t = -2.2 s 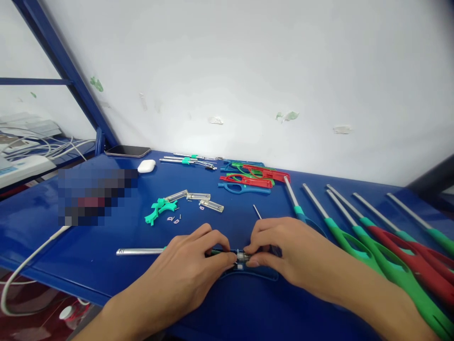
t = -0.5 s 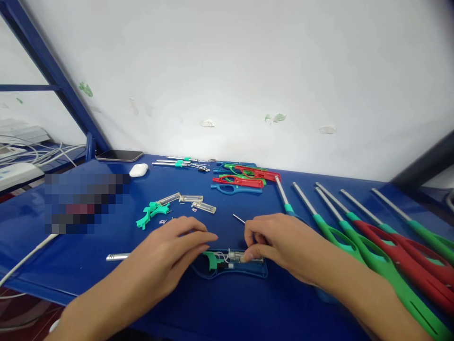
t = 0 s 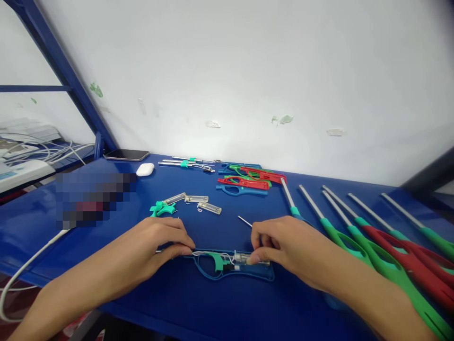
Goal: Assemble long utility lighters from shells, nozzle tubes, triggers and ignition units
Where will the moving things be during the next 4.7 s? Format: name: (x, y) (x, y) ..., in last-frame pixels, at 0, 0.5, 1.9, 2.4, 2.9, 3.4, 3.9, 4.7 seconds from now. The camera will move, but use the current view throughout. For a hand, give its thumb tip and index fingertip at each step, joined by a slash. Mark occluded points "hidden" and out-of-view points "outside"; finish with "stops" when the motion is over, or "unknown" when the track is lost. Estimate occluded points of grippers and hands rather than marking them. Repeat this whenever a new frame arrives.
blue lighter cover shell: (243, 190) (243, 190) (243, 190) (243, 190) (243, 190) (243, 190) (233, 189) (241, 197)
right hand: (249, 257)/(262, 258) (248, 259)/(261, 258) (248, 258)/(261, 258) (250, 258)/(261, 258) (248, 232)/(259, 239) (270, 203)/(263, 198) (240, 203)/(239, 194) (242, 205)/(246, 202)

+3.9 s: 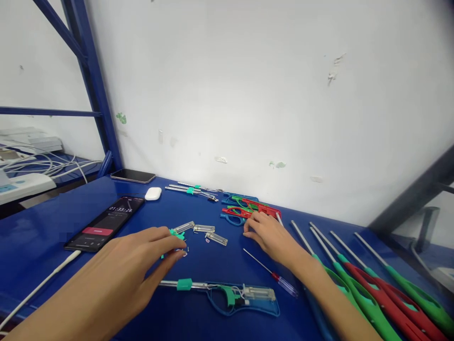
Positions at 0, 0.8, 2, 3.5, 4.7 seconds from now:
blue lighter cover shell: (238, 221) (249, 230) (240, 248) (245, 289) (242, 295)
right hand: (243, 235)/(242, 225) (248, 238)/(250, 235) (239, 266)/(232, 242) (249, 303)/(250, 282) (244, 316)/(251, 295)

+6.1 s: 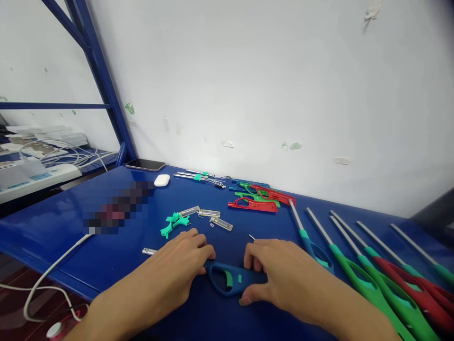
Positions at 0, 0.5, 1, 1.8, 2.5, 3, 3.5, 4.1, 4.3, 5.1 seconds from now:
blue utility lighter body with metal nozzle: (223, 276) (227, 257) (225, 245) (229, 241) (234, 259) (231, 243) (259, 215) (258, 210) (259, 211) (234, 233)
blue lighter cover shell: (241, 278) (243, 257) (244, 245) (250, 243) (254, 257) (253, 251) (271, 227) (271, 225) (272, 227) (255, 245)
left hand: (196, 267)/(211, 270) (204, 250)/(217, 253) (204, 238)/(207, 239) (211, 238)/(220, 226) (207, 258)/(210, 274) (201, 231)/(215, 237) (192, 219)/(216, 216) (197, 229)/(216, 238) (199, 233)/(216, 243) (210, 237)/(234, 223)
right hand: (242, 302)/(251, 277) (235, 269)/(249, 271) (240, 253)/(256, 266) (243, 250)/(257, 262) (245, 263)/(253, 275) (257, 278)/(232, 232) (263, 233)/(259, 203) (263, 229)/(261, 202) (264, 234)/(263, 207) (251, 261)/(238, 215)

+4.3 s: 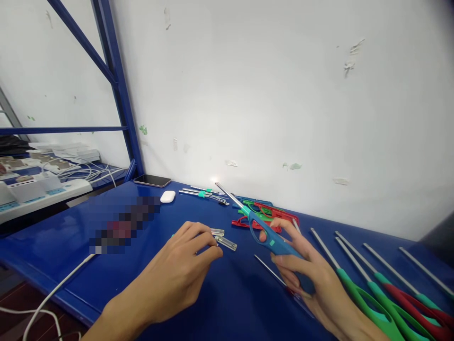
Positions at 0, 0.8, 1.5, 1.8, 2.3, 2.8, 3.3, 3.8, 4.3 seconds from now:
blue utility lighter body with metal nozzle: (264, 232) (240, 254) (228, 262) (226, 273) (227, 281) (229, 305) stops
blue lighter cover shell: (277, 248) (261, 267) (252, 269) (250, 278) (250, 289) hidden hidden hidden hidden
small screwdriver with purple-red handle: (285, 286) (285, 286) (285, 286) (285, 286) (285, 286) (261, 262) (267, 240) (268, 243) (319, 244)
left hand: (206, 252)/(223, 264) (217, 258)/(241, 243) (216, 263)/(225, 264) (223, 288)/(235, 274) (219, 292)/(233, 283) (208, 307)/(234, 307) (190, 241)/(195, 250) (194, 241)/(195, 256) (232, 261)/(244, 260)
right hand: (269, 255)/(268, 227) (258, 285)/(244, 235) (245, 276)/(236, 261) (241, 277)/(233, 271) (261, 243)/(261, 264) (262, 260)/(265, 268) (268, 241)/(265, 246) (266, 243)/(259, 237) (297, 262)/(293, 222)

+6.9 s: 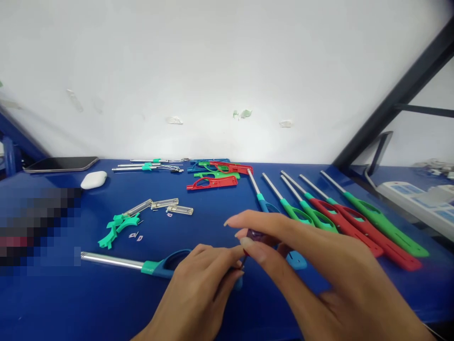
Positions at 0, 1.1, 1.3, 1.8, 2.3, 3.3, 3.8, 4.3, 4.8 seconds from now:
blue utility lighter body with metal nozzle: (172, 265) (172, 264) (169, 264) (162, 283) (159, 276) (161, 275) (161, 275) (159, 276) (157, 282)
small screwdriver with purple-red handle: (257, 240) (259, 248) (262, 249) (247, 261) (245, 244) (242, 242) (251, 236) (246, 245) (240, 252)
left hand: (236, 261)/(253, 254) (231, 273)/(245, 255) (224, 278)/(241, 267) (223, 279)/(237, 273) (218, 271)/(232, 259) (219, 269)/(233, 255) (219, 272)/(232, 257) (225, 269)/(230, 248) (226, 274)/(227, 255)
right hand: (249, 241)/(224, 227) (273, 240)/(244, 224) (272, 242)/(247, 231) (245, 254)/(221, 259) (245, 247)/(220, 246) (241, 236)/(221, 236) (234, 236)/(244, 234) (200, 237)/(260, 260) (204, 242)/(239, 254)

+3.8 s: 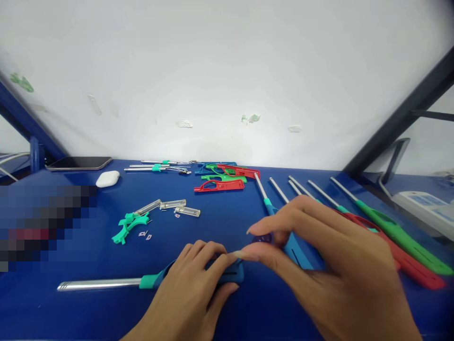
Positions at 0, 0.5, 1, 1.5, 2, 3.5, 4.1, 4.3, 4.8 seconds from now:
blue utility lighter body with metal nozzle: (167, 275) (166, 275) (162, 281) stops
small screwdriver with purple-red handle: (260, 241) (256, 249) (249, 256) (253, 260) (253, 254) (258, 254) (257, 252) (246, 265) (247, 260)
left hand: (224, 276)/(238, 261) (231, 273)/(237, 252) (231, 279)/(232, 259) (209, 274)/(235, 262) (214, 274)/(239, 269) (215, 277)/(237, 270) (217, 279)/(238, 267) (218, 276)/(234, 273) (217, 279)/(234, 273)
right hand: (242, 240)/(253, 238) (211, 239)/(269, 265) (214, 244)/(248, 258) (237, 252)/(223, 260) (249, 246)/(245, 254) (237, 253)/(253, 255) (227, 246)/(268, 265) (245, 259)/(233, 262) (227, 267)/(233, 253)

